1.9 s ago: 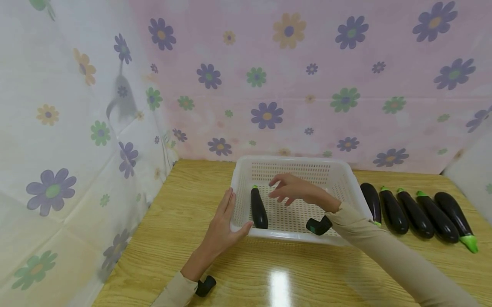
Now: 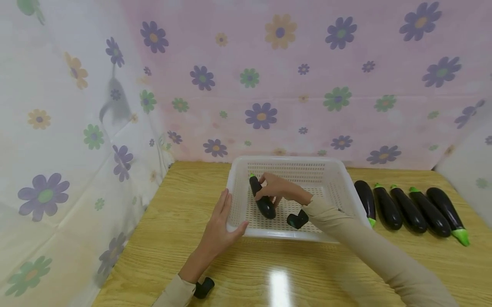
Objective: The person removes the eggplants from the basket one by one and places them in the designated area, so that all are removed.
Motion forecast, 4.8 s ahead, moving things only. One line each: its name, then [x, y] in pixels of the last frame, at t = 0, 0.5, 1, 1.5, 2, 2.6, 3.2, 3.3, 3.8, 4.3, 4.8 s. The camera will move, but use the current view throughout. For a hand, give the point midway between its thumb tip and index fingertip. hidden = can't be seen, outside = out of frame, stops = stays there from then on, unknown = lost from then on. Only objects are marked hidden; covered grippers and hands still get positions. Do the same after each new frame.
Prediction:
dark purple eggplant: [261, 197] [271, 189] [285, 181] [296, 178] [310, 177] [323, 175] [337, 176] [340, 176] [354, 178] [365, 179] [379, 179]
right hand: [262, 192] [271, 182] [285, 173] [297, 170] [311, 169] [323, 166] [338, 166] [340, 166] [355, 167] [366, 168] [381, 169]

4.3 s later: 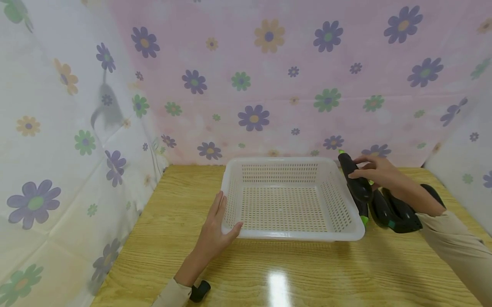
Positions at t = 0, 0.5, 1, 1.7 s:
dark purple eggplant: [355, 177] [368, 177] [382, 180] [397, 184]
right hand: [357, 167] [371, 167] [383, 171] [400, 176]

